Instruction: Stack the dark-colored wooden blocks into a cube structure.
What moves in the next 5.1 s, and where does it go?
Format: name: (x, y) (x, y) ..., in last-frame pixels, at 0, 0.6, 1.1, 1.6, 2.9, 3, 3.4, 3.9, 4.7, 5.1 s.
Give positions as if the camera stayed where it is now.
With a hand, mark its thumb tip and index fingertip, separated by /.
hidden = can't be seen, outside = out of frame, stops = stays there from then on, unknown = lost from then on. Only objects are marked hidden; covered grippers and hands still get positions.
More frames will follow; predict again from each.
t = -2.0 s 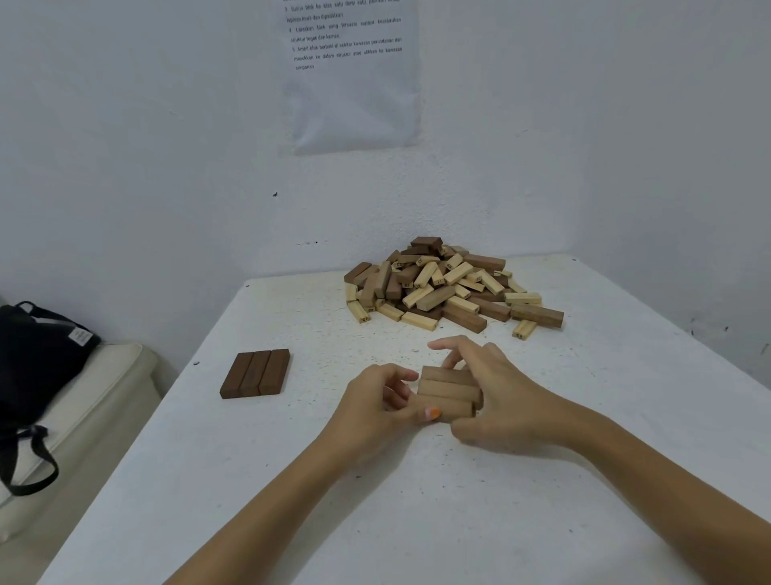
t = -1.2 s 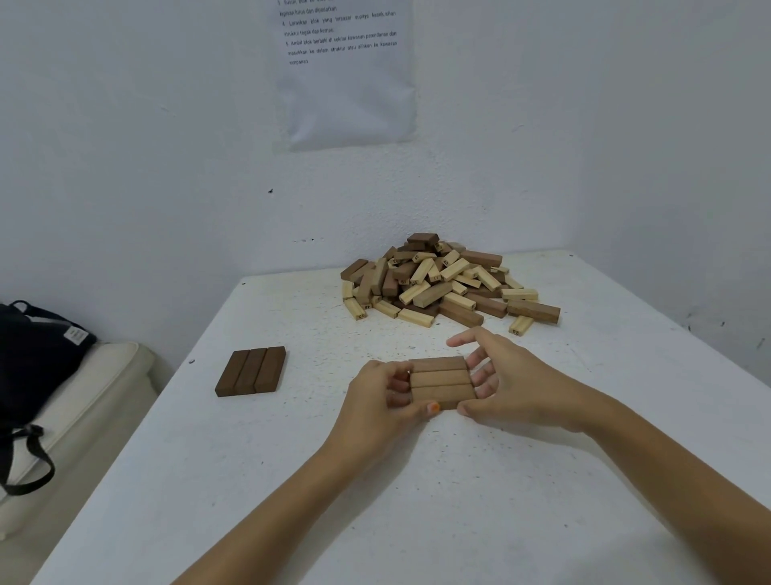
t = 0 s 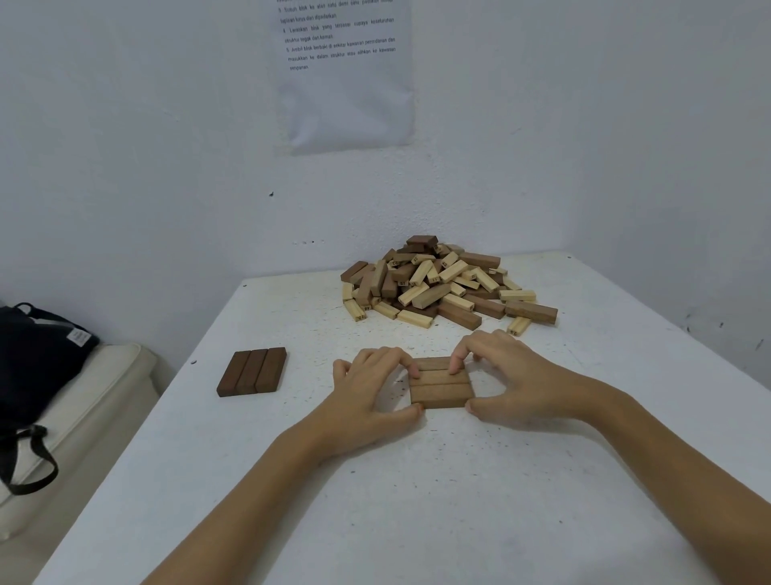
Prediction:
row of three brown wooden blocks: (440, 381) (426, 369) (296, 332) (250, 353) (248, 361) stops
left hand: (422, 404)/(420, 380) (406, 398)/(403, 362) (267, 354)/(277, 317) (228, 377)/(227, 328) (212, 372)/(234, 334) (226, 371)/(237, 335) (218, 382)/(227, 351) (216, 374)/(226, 336) (385, 330)/(392, 299) (428, 290)/(425, 281)
right hand: (464, 403)/(447, 371) (455, 393)/(440, 360) (323, 359)/(321, 326) (271, 372)/(271, 329) (266, 376)/(294, 332) (267, 374)/(293, 331) (273, 375)/(291, 335) (271, 371)/(298, 329) (448, 321)/(432, 308) (458, 324)/(465, 310)

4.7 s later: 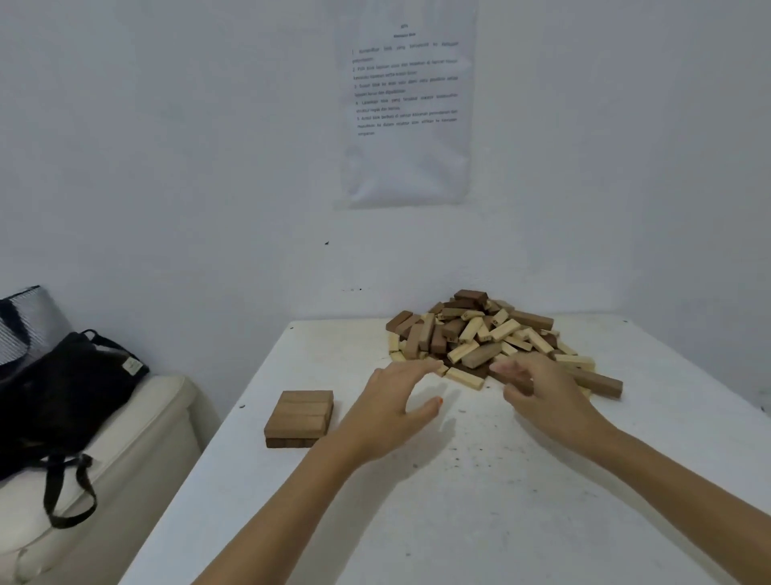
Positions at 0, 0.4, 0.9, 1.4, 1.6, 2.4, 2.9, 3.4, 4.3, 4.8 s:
grayish-brown wooden block: (481, 355) (483, 353) (484, 356) (457, 298) (443, 303) (441, 315) (478, 376) (457, 449) (450, 464) (455, 458)
dark reddish-brown wooden block: (471, 296) (471, 296) (471, 296) (471, 296) (471, 296) (494, 295) (522, 372) (487, 449) (480, 462) (479, 461)
medium brown wooden block: (512, 378) (513, 377) (516, 373) (549, 334) (521, 303) (533, 287) (553, 352) (515, 413) (514, 453) (501, 458)
left hand: (441, 392)/(448, 359) (481, 351)/(477, 340) (486, 361)/(483, 338) (444, 284)/(436, 267) (429, 282)/(430, 273) (447, 291)/(451, 276) (483, 348)/(487, 336) (459, 414)/(468, 408) (464, 436)/(467, 422) (473, 493)/(472, 423)
right hand: (504, 386)/(487, 370) (512, 389)/(520, 374) (522, 377)/(528, 358) (538, 306)/(524, 294) (500, 303)/(494, 292) (503, 274)/(505, 281) (516, 332)/(510, 346) (472, 403)/(477, 420) (506, 426)/(499, 425) (495, 495)/(473, 419)

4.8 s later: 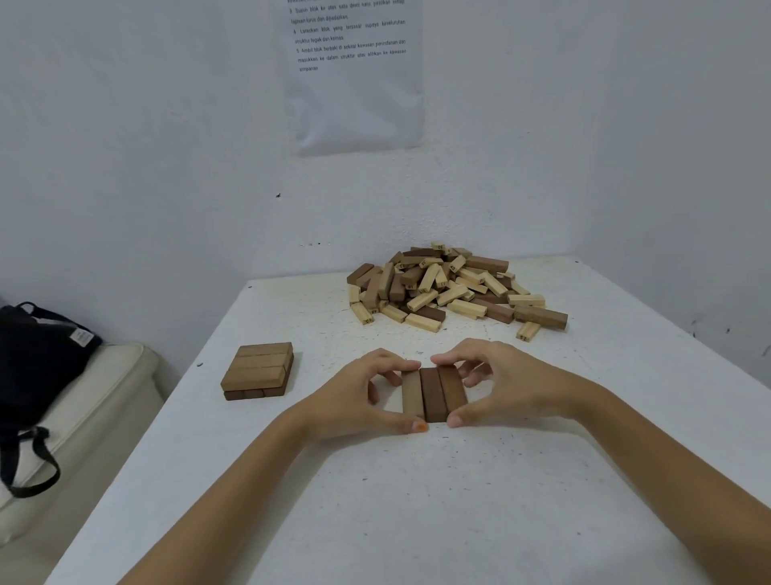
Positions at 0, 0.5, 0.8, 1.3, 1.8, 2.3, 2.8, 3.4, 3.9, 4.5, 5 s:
grayish-brown wooden block: (412, 394) (409, 392) (407, 391) (407, 391) (403, 387) (329, 350) (242, 346) (235, 357) stops
dark reddish-brown wooden block: (432, 394) (428, 391) (427, 390) (426, 391) (423, 386) (351, 349) (262, 344) (255, 355) stops
medium brown wooden block: (453, 390) (448, 388) (447, 388) (447, 388) (445, 384) (374, 348) (284, 343) (277, 354) stops
left hand: (426, 422)/(426, 361) (422, 418)/(421, 359) (419, 415)/(418, 358) (421, 417)/(420, 360) (419, 415)/(419, 352) (343, 378)/(342, 314) (249, 371)/(254, 313) (241, 378)/(249, 330) (243, 380)/(254, 331) (244, 389)/(258, 332) (245, 390)/(259, 332)
right hand: (446, 422)/(428, 357) (438, 419)/(424, 358) (438, 418)/(423, 359) (433, 419)/(420, 363) (431, 414)/(418, 358) (354, 377)/(350, 326) (259, 366)/(266, 318) (253, 376)/(261, 327) (253, 379)/(259, 331) stops

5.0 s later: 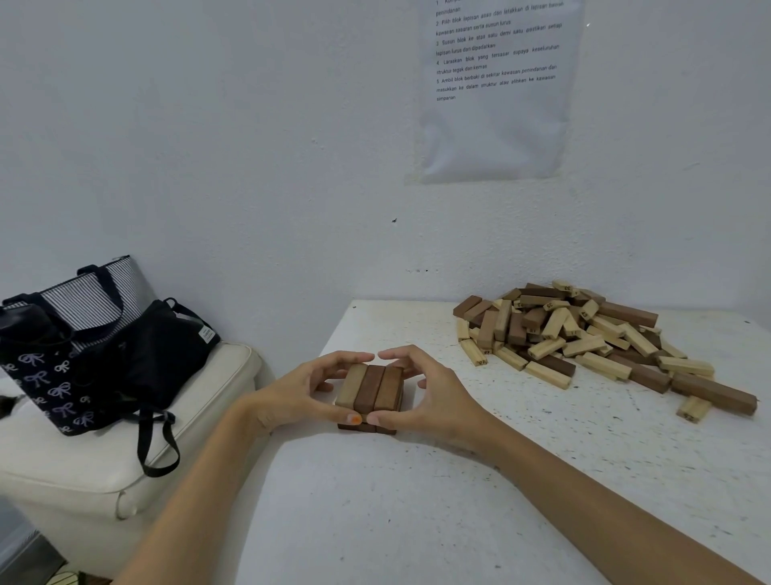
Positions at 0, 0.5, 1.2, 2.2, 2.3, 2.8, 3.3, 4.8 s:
light brown wooden block: (504, 320) (504, 320) (504, 320) (503, 311) (502, 311) (506, 271) (537, 263) (578, 332)
tan wooden block: hidden hidden hidden hidden hidden hidden (586, 291) (616, 355)
dark brown wooden block: (535, 318) (535, 318) (535, 318) (533, 321) (532, 321) (619, 271) (638, 281) (676, 328)
left hand: (360, 422)/(374, 361) (359, 429)/(374, 351) (442, 332)/(454, 324) (517, 302)/(500, 305) (513, 303)/(502, 308) (508, 256)/(505, 261) (544, 251)/(543, 235) (592, 317)/(585, 296)
right hand: (369, 416)/(378, 356) (366, 429)/(380, 348) (489, 369)/(480, 356) (530, 342)/(526, 314) (531, 344)/(530, 319) (606, 257)/(616, 256) (598, 295)/(601, 279) (624, 326)/(617, 315)

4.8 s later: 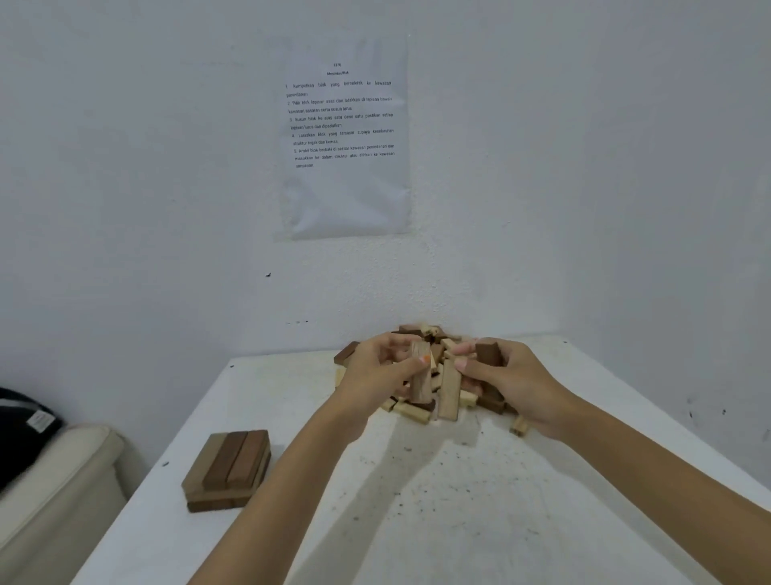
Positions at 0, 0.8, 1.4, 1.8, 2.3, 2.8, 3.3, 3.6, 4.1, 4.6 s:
light brown wooden block: (420, 373) (402, 492) (400, 499) (405, 500) (413, 508) (424, 502) (425, 497) (426, 497) (424, 501) (424, 504)
tan wooden block: (451, 390) (427, 492) (425, 495) (427, 494) (420, 487) (419, 480) stops
dark brown wooden block: (489, 361) (447, 446) (463, 482) (448, 498) (427, 477) (421, 467) stops
left hand: (426, 359)/(424, 340) (407, 470)/(407, 454) (384, 468)/(385, 456) (395, 488)/(391, 473) (402, 492)/(392, 474) (412, 507)/(389, 459) (416, 501)/(394, 446) (415, 503)/(403, 452) (415, 512)/(411, 467) (411, 520)/(406, 484)
right hand: (454, 363)/(450, 354) (417, 457)/(419, 440) (451, 458)/(448, 450) (444, 470)/(443, 449) (419, 531)/(411, 427) (440, 512)/(427, 437) (431, 513)/(424, 436) (428, 508)/(425, 431) (434, 497)/(422, 468) (443, 516)/(423, 481)

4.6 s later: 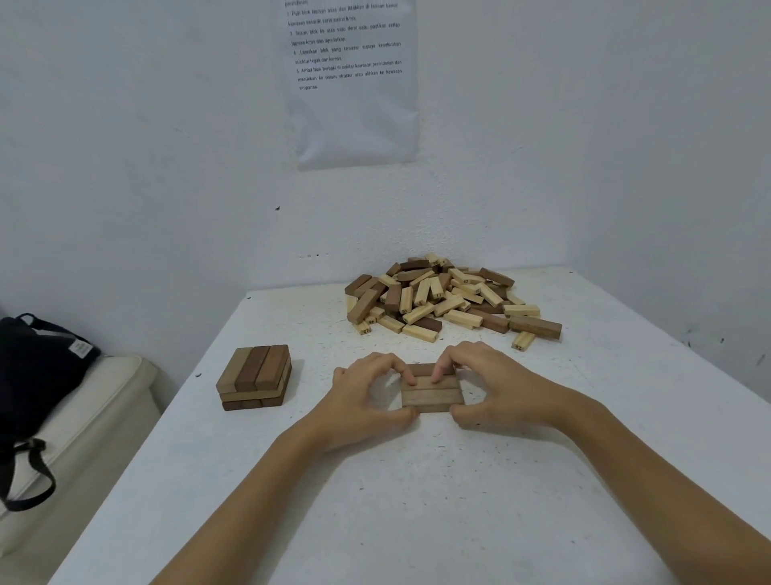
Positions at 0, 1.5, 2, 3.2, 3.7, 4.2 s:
light brown wooden block: (431, 399) (245, 349) (250, 367) (247, 369) stops
tan wooden block: (430, 384) (252, 336) (256, 354) (254, 355) stops
dark brown wooden block: (425, 369) (255, 325) (259, 343) stops
left hand: (419, 411)/(415, 385) (225, 362)/(218, 303) (230, 380)/(229, 327) (189, 333)/(241, 332) (192, 335)/(239, 331) (193, 336)/(216, 315)
right hand: (448, 410)/(430, 382) (262, 361)/(262, 319) (267, 377)/(264, 332) (266, 325)/(275, 334) (261, 322)/(283, 329) (251, 341)/(292, 308)

